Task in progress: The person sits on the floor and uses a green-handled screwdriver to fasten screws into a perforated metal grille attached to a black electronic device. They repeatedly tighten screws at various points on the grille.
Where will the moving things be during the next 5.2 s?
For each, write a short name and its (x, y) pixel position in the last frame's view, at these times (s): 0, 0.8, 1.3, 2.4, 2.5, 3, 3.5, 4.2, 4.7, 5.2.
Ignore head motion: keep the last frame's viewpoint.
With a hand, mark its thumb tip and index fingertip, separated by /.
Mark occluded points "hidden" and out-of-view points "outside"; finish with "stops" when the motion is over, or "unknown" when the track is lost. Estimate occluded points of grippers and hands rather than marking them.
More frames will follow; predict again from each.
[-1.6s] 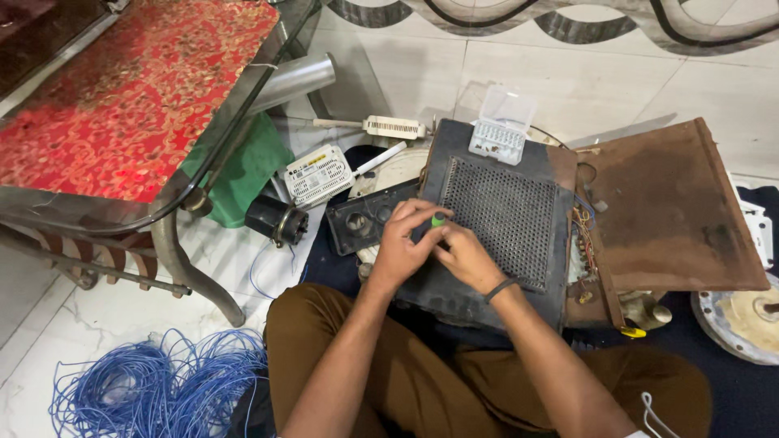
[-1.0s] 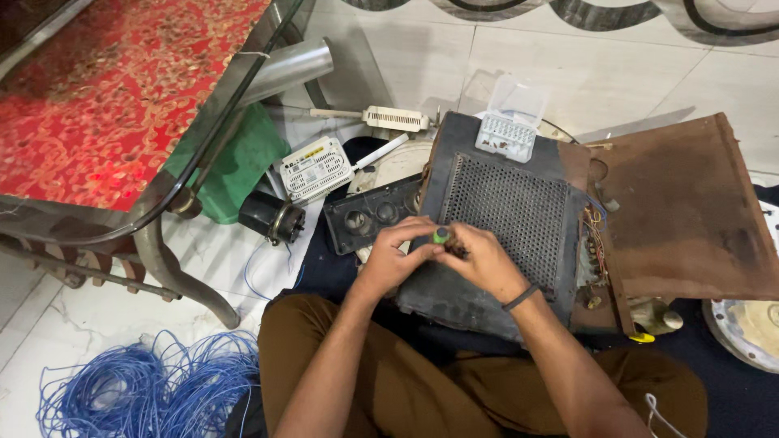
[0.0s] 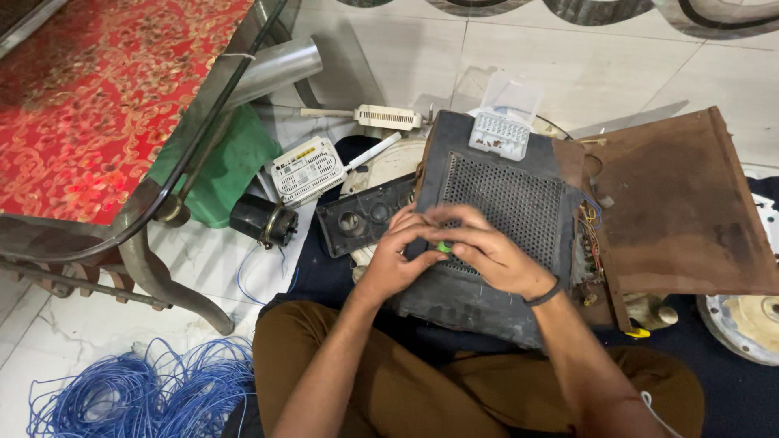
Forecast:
green-handled screwdriver: (443, 247) (444, 248) (435, 245) (436, 246) (436, 246) (433, 242) (431, 244) (430, 253) (423, 253) (427, 268)
left hand: (445, 260)/(441, 239) (439, 261)/(446, 240) (434, 256)/(438, 243) (432, 261)/(437, 246) (433, 258)/(434, 245) (430, 255)/(437, 245) (432, 257)/(434, 241) (439, 255)/(441, 262) (438, 251)/(440, 264) (448, 265)/(456, 254)
right hand: (451, 250)/(429, 229) (436, 265)/(453, 240) (441, 257)/(434, 232) (427, 264)/(439, 239) (428, 262)/(438, 238) (439, 253)/(430, 229) (434, 258)/(432, 227) (498, 301)/(520, 243) (500, 298)/(522, 243) (514, 277)/(534, 237)

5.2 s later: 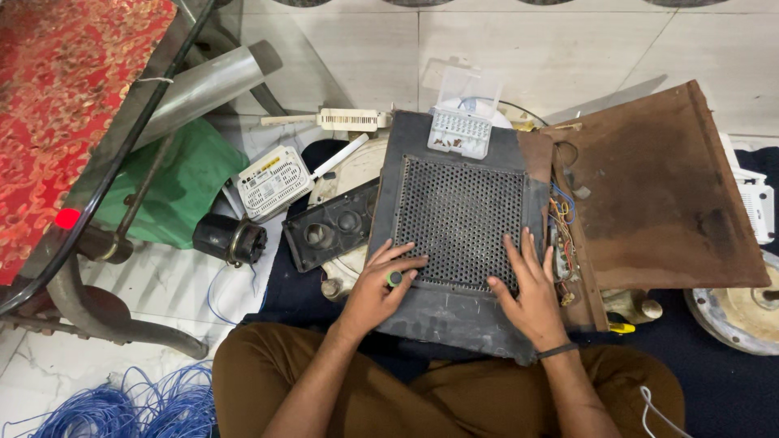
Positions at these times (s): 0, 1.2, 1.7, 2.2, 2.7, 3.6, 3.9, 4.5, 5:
green-handled screwdriver: (393, 280) (387, 296) (392, 294) (390, 294) (388, 297) (389, 297) (393, 293) (386, 266) (387, 266)
left hand: (414, 275)/(423, 263) (409, 263)/(405, 231) (408, 263)/(407, 230) (414, 268)/(407, 230) (414, 268)/(406, 232) (415, 269)/(404, 232) (414, 280)/(407, 235) (407, 274)/(405, 268) (396, 268)/(399, 261)
right hand: (486, 281)/(505, 236) (503, 198)/(518, 166) (508, 199)/(518, 176) (509, 195)/(518, 173) (510, 190)/(516, 172) (509, 189)/(515, 173) (507, 191)/(517, 170) (387, 291)/(364, 254) (390, 276)/(366, 261)

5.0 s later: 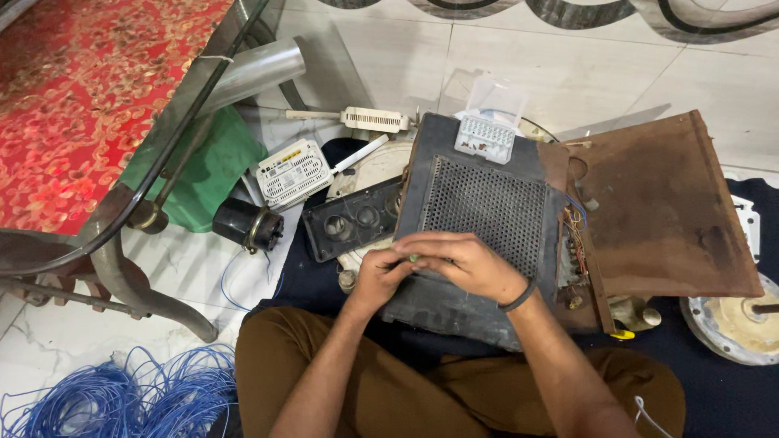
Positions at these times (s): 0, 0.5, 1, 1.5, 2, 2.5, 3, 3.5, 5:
green-handled screwdriver: (414, 258) (427, 252) (413, 250) (423, 249) (418, 249) (418, 246) (421, 245) (427, 245) (422, 252)
left hand: (416, 263)/(419, 257) (423, 264)/(428, 255) (416, 262)/(417, 250) (419, 264)/(424, 258) (420, 262)/(414, 247) (418, 261)/(424, 247) (429, 252)/(415, 239) (425, 255)/(422, 242) (421, 261)/(418, 249)
right hand: (423, 264)/(403, 247) (428, 258)/(422, 237) (416, 261)/(400, 225) (419, 259)/(418, 235) (421, 265)/(404, 235) (418, 259)/(420, 234) (427, 254)/(411, 227) (426, 256)/(425, 230) (417, 263)/(423, 238)

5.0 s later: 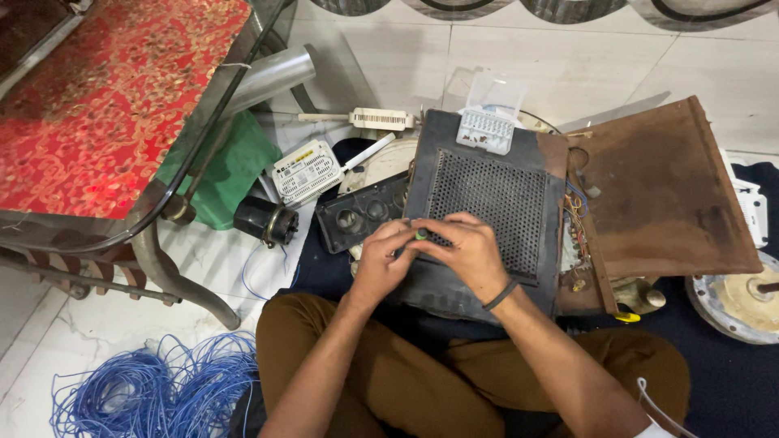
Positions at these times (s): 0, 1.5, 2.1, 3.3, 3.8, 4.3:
left hand: (421, 245)/(418, 233) (429, 242)/(419, 227) (427, 238)/(413, 229) (428, 243)/(434, 237) (430, 243)/(435, 242) (424, 241)/(426, 244)
right hand: (416, 246)/(420, 221) (420, 238)/(426, 218) (427, 241)/(407, 224) (438, 259)/(439, 226) (438, 258)/(438, 226) (427, 267)/(425, 225)

